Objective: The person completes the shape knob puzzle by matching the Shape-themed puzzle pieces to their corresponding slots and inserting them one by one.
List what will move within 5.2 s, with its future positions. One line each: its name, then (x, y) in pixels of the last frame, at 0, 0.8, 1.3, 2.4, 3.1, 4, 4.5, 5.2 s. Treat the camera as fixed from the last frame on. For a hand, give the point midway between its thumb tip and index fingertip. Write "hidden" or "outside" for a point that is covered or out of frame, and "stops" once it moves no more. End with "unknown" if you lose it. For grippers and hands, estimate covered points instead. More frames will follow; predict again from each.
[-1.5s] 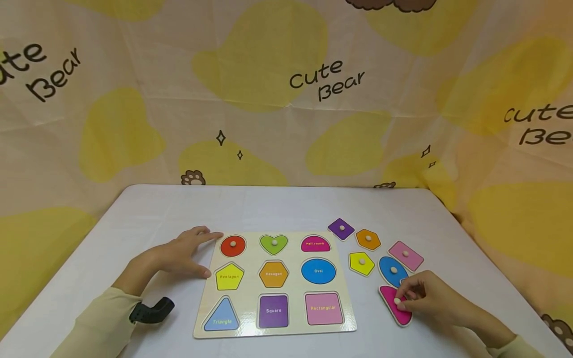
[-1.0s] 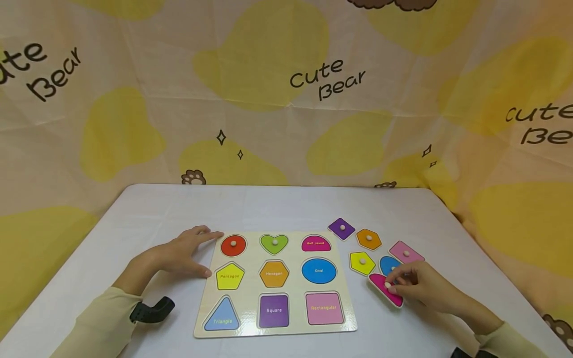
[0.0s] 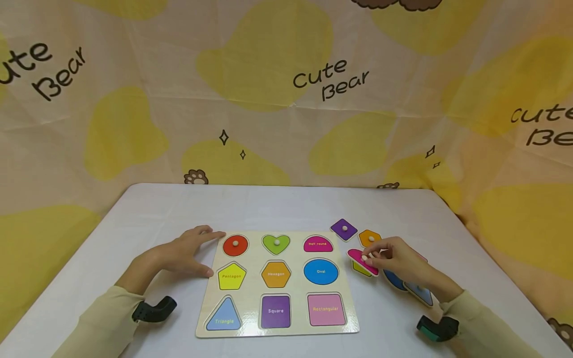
magenta half-round puzzle piece: (363, 262) (355, 253) (345, 246) (325, 232) (325, 232) (319, 241) stops
right hand: (361, 260) (353, 252) (343, 247) (322, 232) (323, 232) (316, 241) stops

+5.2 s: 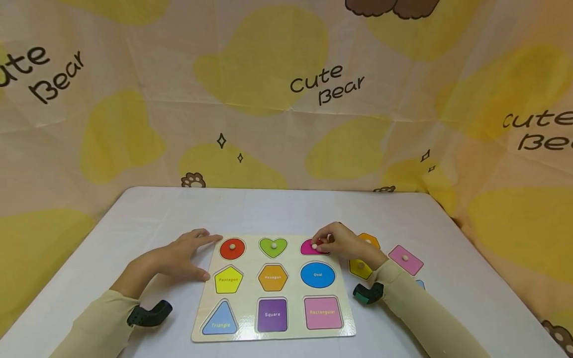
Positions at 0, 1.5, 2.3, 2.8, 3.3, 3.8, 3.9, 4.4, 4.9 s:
yellow pentagon puzzle piece: (361, 268) (361, 268) (361, 268) (360, 267) (360, 267) (359, 261) (359, 260) (357, 256) (344, 255)
right hand: (310, 247) (334, 244) (351, 256) (357, 267) (358, 267) (356, 262) (356, 260) (354, 255) (341, 254)

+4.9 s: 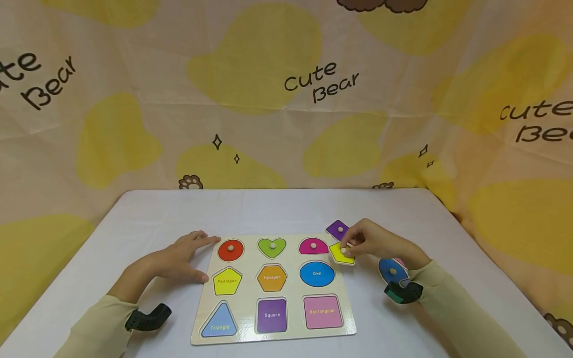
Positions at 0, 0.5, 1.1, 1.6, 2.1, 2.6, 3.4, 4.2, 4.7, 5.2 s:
yellow pentagon puzzle piece: (342, 254) (326, 257) (305, 259) (289, 265) (275, 270) (271, 273) (253, 277) (234, 280) (227, 281) (225, 283)
right hand: (340, 253) (324, 257) (301, 260) (287, 265) (273, 269) (268, 273) (250, 278) (233, 279) (225, 281) (221, 282)

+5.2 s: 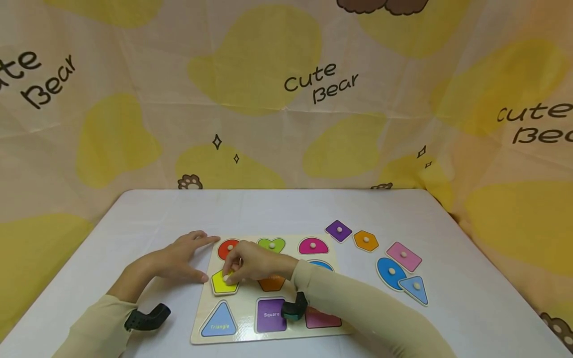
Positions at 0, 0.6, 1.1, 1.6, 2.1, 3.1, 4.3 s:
right hand: (221, 282) (220, 282) (221, 282) (221, 282) (220, 283) (228, 273) (279, 251)

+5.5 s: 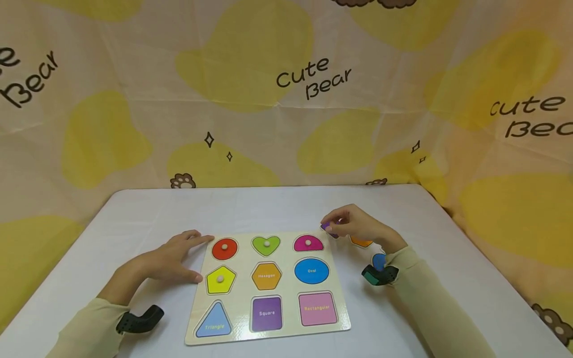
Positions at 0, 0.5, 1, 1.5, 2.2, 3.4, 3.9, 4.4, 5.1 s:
orange hexagon puzzle piece: (361, 242) (361, 242) (361, 237) (361, 237) (361, 237) (355, 227) (348, 227) (340, 229) (332, 229)
right hand: (321, 229) (349, 221) (355, 232) (357, 236) (358, 238) (351, 227) (344, 227) (337, 229) (329, 230)

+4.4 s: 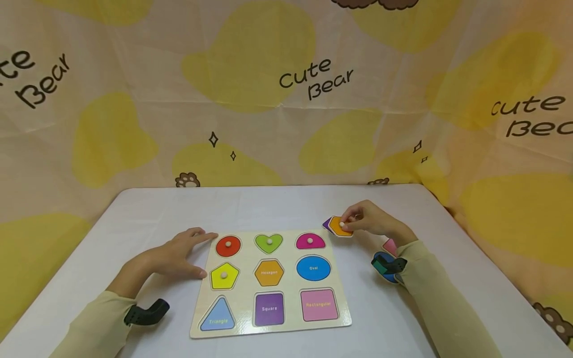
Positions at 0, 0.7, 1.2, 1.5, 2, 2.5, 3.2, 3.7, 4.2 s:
orange hexagon puzzle piece: (341, 227) (334, 227) (323, 231) (316, 234) (306, 240) (299, 246) (290, 256) (279, 258) (269, 260)
right hand: (339, 227) (331, 229) (321, 233) (313, 235) (303, 242) (295, 248) (287, 258) (277, 260) (266, 261)

